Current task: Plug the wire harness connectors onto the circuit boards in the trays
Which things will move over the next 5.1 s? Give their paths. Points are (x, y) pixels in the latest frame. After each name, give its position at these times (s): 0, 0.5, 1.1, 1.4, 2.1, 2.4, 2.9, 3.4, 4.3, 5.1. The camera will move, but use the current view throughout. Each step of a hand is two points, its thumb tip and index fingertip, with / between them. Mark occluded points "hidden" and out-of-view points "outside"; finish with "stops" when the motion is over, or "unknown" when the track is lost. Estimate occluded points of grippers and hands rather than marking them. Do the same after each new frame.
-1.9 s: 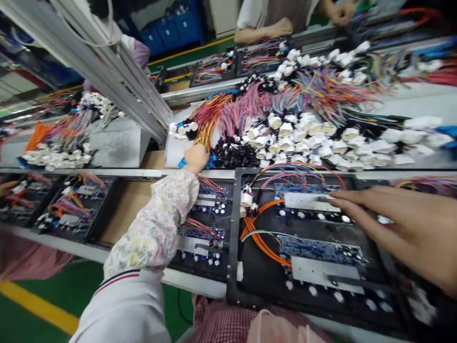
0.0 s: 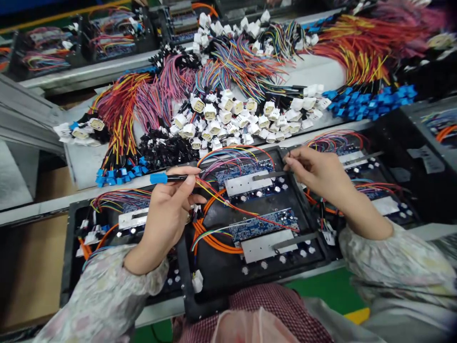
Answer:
left hand: (200, 177)/(198, 175) (210, 178)/(205, 174) (208, 179)/(203, 175) (204, 177)/(199, 173) (198, 178)/(197, 172) (198, 178)/(197, 172) (196, 178)/(196, 172) (195, 176)/(193, 170) (196, 181)/(192, 171) (196, 184)/(191, 175)
right hand: (285, 162)/(285, 166) (282, 164)/(279, 167) (279, 196)/(277, 195) (293, 171)/(300, 178) (285, 159)/(282, 163) (285, 159)/(283, 164) (284, 158)/(282, 163) (279, 194)/(287, 202) (277, 165)/(277, 168) (277, 164)/(278, 169)

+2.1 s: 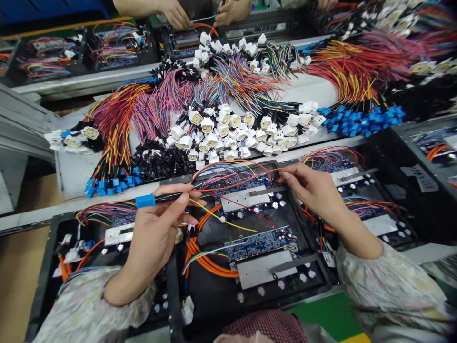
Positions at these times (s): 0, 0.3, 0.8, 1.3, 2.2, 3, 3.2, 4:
right hand: (283, 175)/(281, 179) (283, 175)/(281, 179) (283, 174)/(280, 179) (277, 212)/(285, 220) (276, 181)/(276, 184) (275, 180)/(277, 184) (277, 183)/(277, 186) (222, 195)/(221, 195)

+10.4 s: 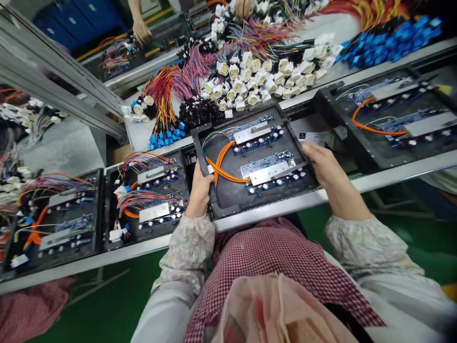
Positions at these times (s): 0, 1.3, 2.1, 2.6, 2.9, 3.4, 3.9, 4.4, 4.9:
black tray of boards with orange cables: (253, 160) (247, 168) (246, 168) (251, 164) (246, 161) stops
thin green, yellow and white wires: (213, 136) (213, 136) (213, 136) (213, 136) (219, 141) (220, 141) stops
right hand: (300, 146)/(295, 149) (294, 145)/(288, 146) (292, 147)/(284, 146) (253, 133)/(251, 127) (229, 137)/(231, 141) (229, 140)/(231, 143) (231, 143)/(230, 145) stops

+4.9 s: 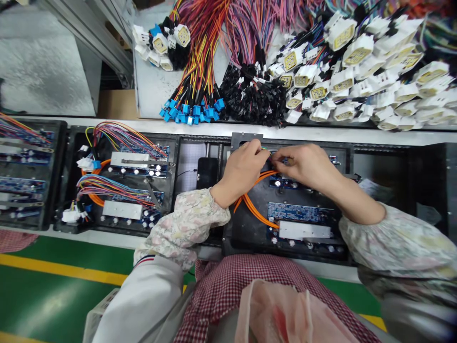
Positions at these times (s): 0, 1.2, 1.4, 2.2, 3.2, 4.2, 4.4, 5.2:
thin green, yellow and white wires: (271, 154) (270, 147) (270, 146) (267, 149) (262, 146) (263, 146) (265, 146) (270, 145)
red-handled cutting pliers: hidden hidden hidden (432, 191) (307, 190) (293, 196) (293, 197) (401, 170)
left hand: (259, 155)/(264, 159) (271, 158)/(274, 156) (273, 159)/(277, 156) (286, 166)/(269, 170) (283, 166)/(266, 170) (284, 166)/(263, 171) (285, 167)/(264, 172) (287, 166)/(266, 169)
right hand: (277, 163)/(272, 163) (344, 206)/(354, 205) (345, 204)/(354, 203) outside/(403, 187) (308, 197)/(309, 202) (295, 200)/(294, 205) (294, 199)/(293, 207) (385, 175)/(367, 183)

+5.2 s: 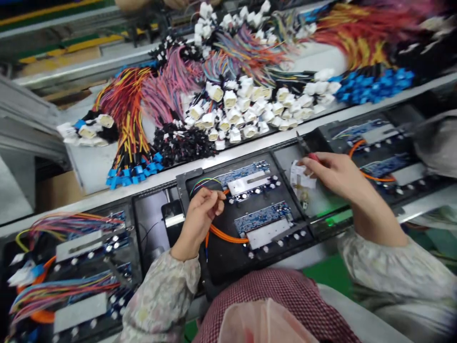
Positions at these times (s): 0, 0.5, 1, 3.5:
thin green, yellow and white wires: (206, 181) (208, 181) (204, 188) (212, 204)
red-handled cutting pliers: (311, 155) (293, 164) stops
small plastic bag with white label: (302, 178) (302, 178) (302, 178) (330, 188)
left hand: (222, 194)/(213, 200) (227, 196)/(219, 199) (224, 200)/(223, 196) (259, 270)/(258, 236)
right hand: (296, 167)/(294, 175) (292, 166)/(288, 162) (219, 185)/(218, 187) (333, 192)/(333, 197)

